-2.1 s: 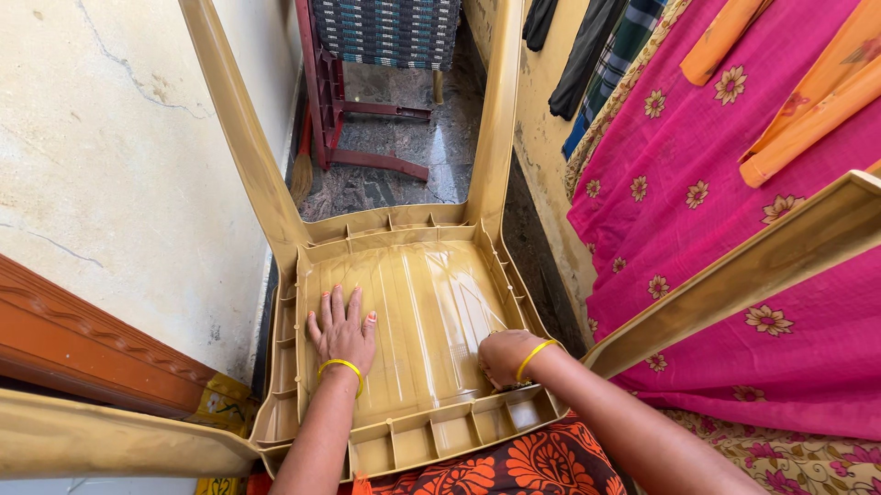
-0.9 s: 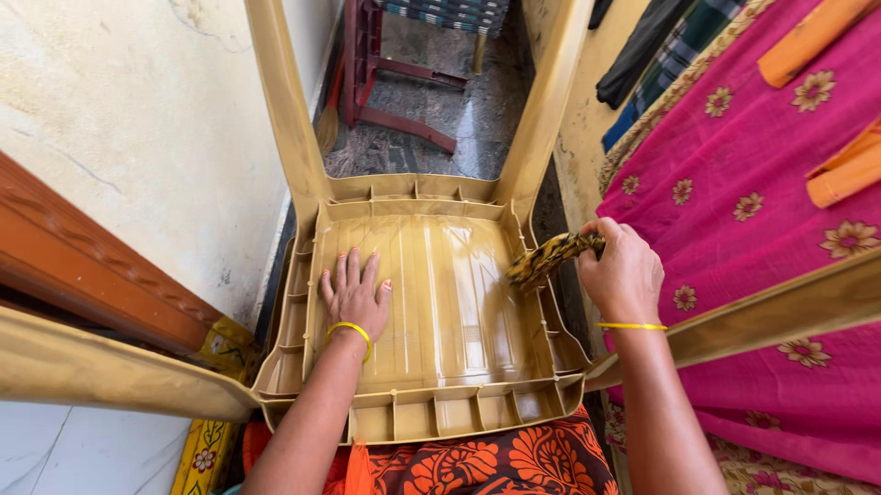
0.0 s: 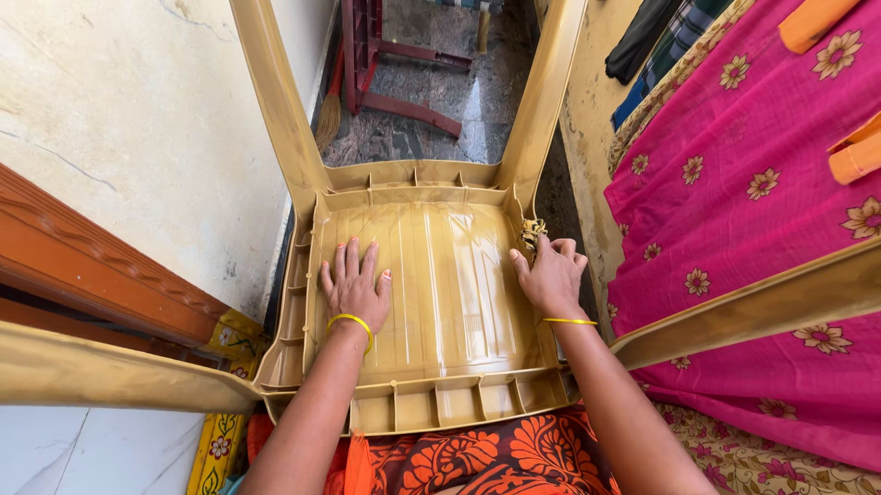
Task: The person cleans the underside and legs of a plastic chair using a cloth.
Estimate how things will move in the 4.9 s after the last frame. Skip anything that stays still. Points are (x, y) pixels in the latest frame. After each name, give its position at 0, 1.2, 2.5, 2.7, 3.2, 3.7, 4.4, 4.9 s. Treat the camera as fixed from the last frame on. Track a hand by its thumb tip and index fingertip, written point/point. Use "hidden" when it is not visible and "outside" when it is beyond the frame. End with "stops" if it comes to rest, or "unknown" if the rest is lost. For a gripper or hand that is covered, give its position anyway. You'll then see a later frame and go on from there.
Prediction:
yellow and black patterned cloth: (533, 232) (556, 320) (470, 313) (421, 321) (429, 307) (299, 197) (308, 218) (294, 234)
tan plastic chair: (417, 289) (419, 295) (420, 294) (425, 306) (431, 296) stops
left hand: (385, 277)/(372, 246) (389, 278)/(373, 247) (378, 273)/(371, 251) (359, 271)/(358, 256) (441, 331)/(443, 297) (302, 203)/(281, 178) (293, 264)/(311, 248) (288, 262)/(303, 253)
right hand: (513, 257)/(537, 250) (575, 341)/(569, 331) (519, 312)/(504, 308) (485, 274)/(480, 263) (477, 277)/(470, 275) stops

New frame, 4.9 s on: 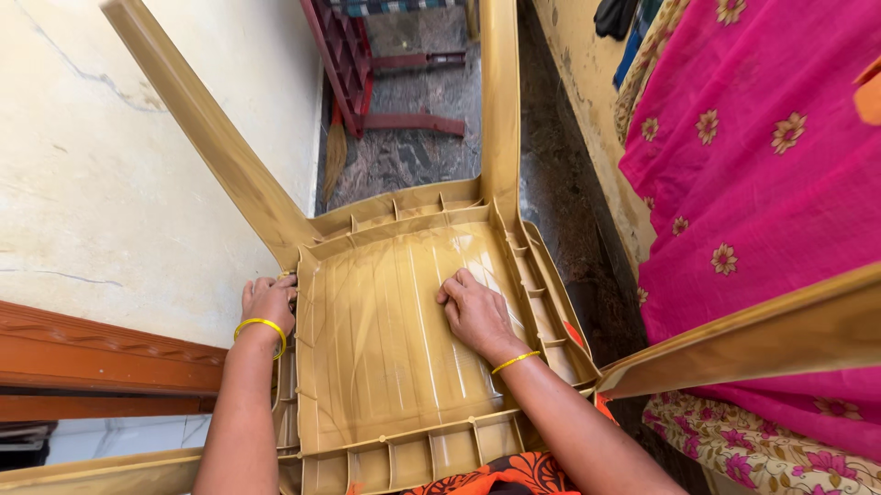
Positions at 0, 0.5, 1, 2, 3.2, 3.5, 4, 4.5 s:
yellow and black patterned cloth: (288, 281) (287, 306) (285, 340) (288, 268) (332, 410) (392, 399) (449, 330) (400, 292)
left hand: (287, 309)/(301, 296) (278, 322)/(286, 308) (274, 344)/(288, 327) (320, 289)/(318, 273) (318, 417)/(325, 411) (394, 403)/(395, 396) (321, 322)/(291, 293) (327, 325)/(288, 300)
right hand: (451, 300)/(447, 300) (454, 301)/(451, 299) (457, 302)/(453, 303) (450, 296)/(449, 297) (455, 294)/(453, 296) (459, 297)/(456, 300) (479, 284)/(473, 279) (418, 304)/(410, 298)

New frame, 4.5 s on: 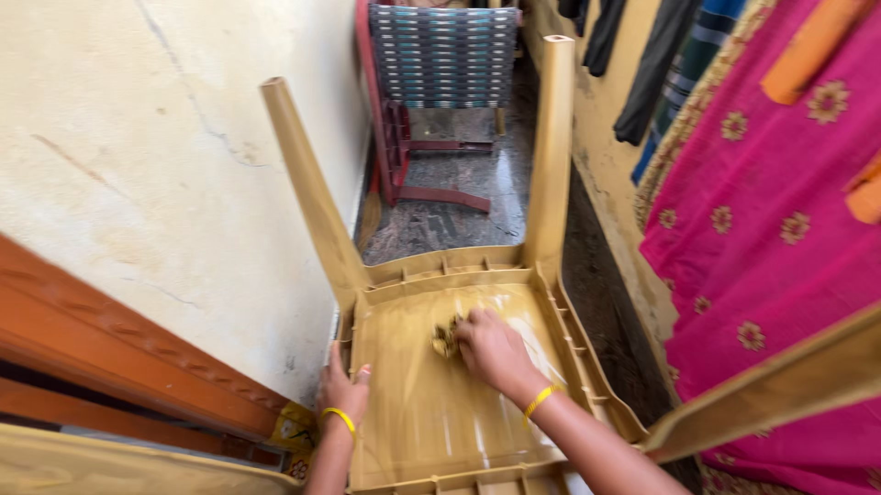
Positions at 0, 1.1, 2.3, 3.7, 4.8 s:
yellow and black patterned cloth: (447, 337) hidden (494, 339) (429, 338) (532, 362)
right hand: (465, 348)/(458, 342) (525, 339)/(528, 332) (497, 332)/(503, 326) (447, 355)/(431, 342) (525, 370)/(531, 370)

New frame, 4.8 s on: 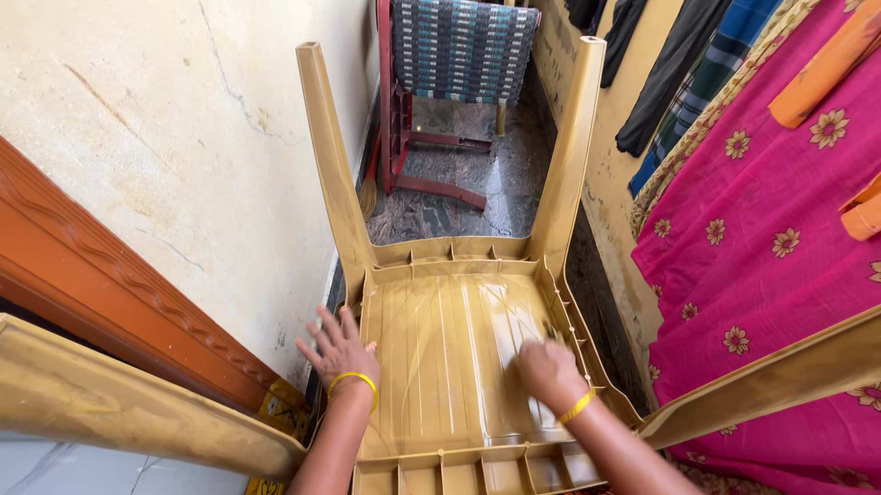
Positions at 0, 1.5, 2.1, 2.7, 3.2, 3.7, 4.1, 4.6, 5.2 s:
yellow and black patterned cloth: (530, 355) (348, 91) (326, 161) (408, 234) (402, 235) (386, 250) (445, 227) (448, 229) (470, 224)
tan plastic chair: (458, 357) (462, 324) (450, 331) (458, 335) (453, 335) (455, 338) (450, 329) (449, 334) (450, 336)
left hand: (375, 343)/(346, 309) (440, 316)/(415, 291) (436, 317)/(410, 294) stops
right hand: (524, 361)/(529, 362) (344, 83)/(341, 63) (339, 183)/(325, 188) (407, 224)/(392, 225) (381, 257)/(395, 254) (383, 265)/(389, 256) (428, 207)/(440, 217) (448, 201)/(449, 210) (479, 212)/(478, 214)

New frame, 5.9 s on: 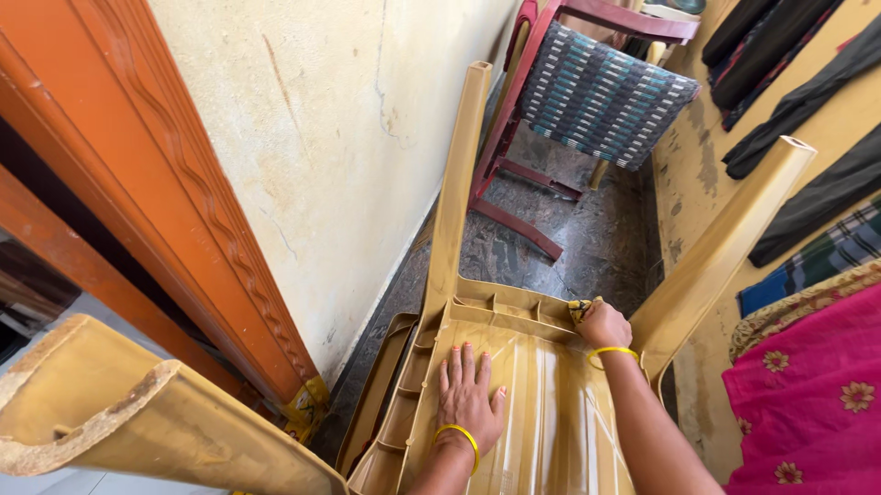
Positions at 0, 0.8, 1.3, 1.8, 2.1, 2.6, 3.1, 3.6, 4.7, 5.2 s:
yellow and black patterned cloth: (581, 311) (589, 309) (607, 364) (596, 364) (604, 357) (575, 348) (507, 361) (591, 355) (594, 390) (472, 337)
tan plastic chair: (520, 419) (517, 423) (520, 423) (513, 418) (517, 425) (523, 429) (519, 427) (517, 429) (507, 437) (517, 436)
left hand: (501, 388)/(482, 349) (498, 384)/(479, 346) (497, 384)/(479, 347) (496, 383)/(477, 346) (498, 386)/(478, 347) (499, 388)/(479, 349) (497, 387)/(477, 348) (495, 384)/(476, 346) (429, 384)/(397, 346) (428, 381)/(402, 347)
right hand: (577, 323)/(591, 315) (589, 319)/(589, 318) (588, 327)/(607, 337) (576, 326)/(587, 325) (577, 328)/(597, 332) (610, 341)/(606, 333) (520, 384)/(505, 360) (597, 381)/(600, 371) (570, 413)/(586, 385) (433, 365)/(441, 338)

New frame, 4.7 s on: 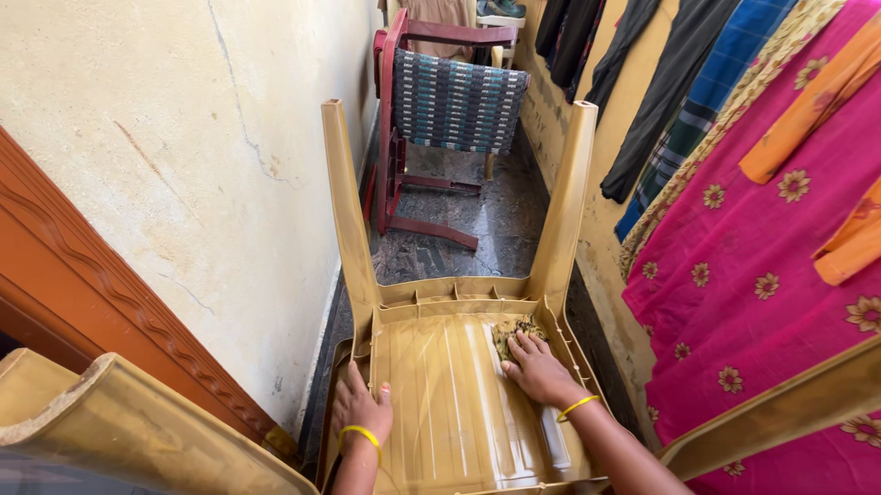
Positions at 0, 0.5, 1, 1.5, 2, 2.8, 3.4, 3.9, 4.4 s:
yellow and black patterned cloth: (518, 338) (410, 331) (388, 361) (526, 455) (482, 419) (555, 378) (458, 445) (571, 434) (495, 413)
left hand: (383, 383)/(347, 361) (384, 382)/(353, 361) (375, 370)/(353, 360) (380, 381)/(347, 360) (377, 385)/(347, 360) (375, 384)/(347, 354) (374, 379)/(349, 354) (371, 380)/(345, 355) (446, 409)/(453, 372)
right hand: (505, 364)/(513, 338) (384, 366)/(385, 342) (408, 391)/(393, 389) (547, 455)/(539, 457) (485, 381)/(468, 378) (554, 433)/(558, 434) (388, 482)/(382, 478) (547, 426)/(536, 422) (533, 368)/(549, 335)

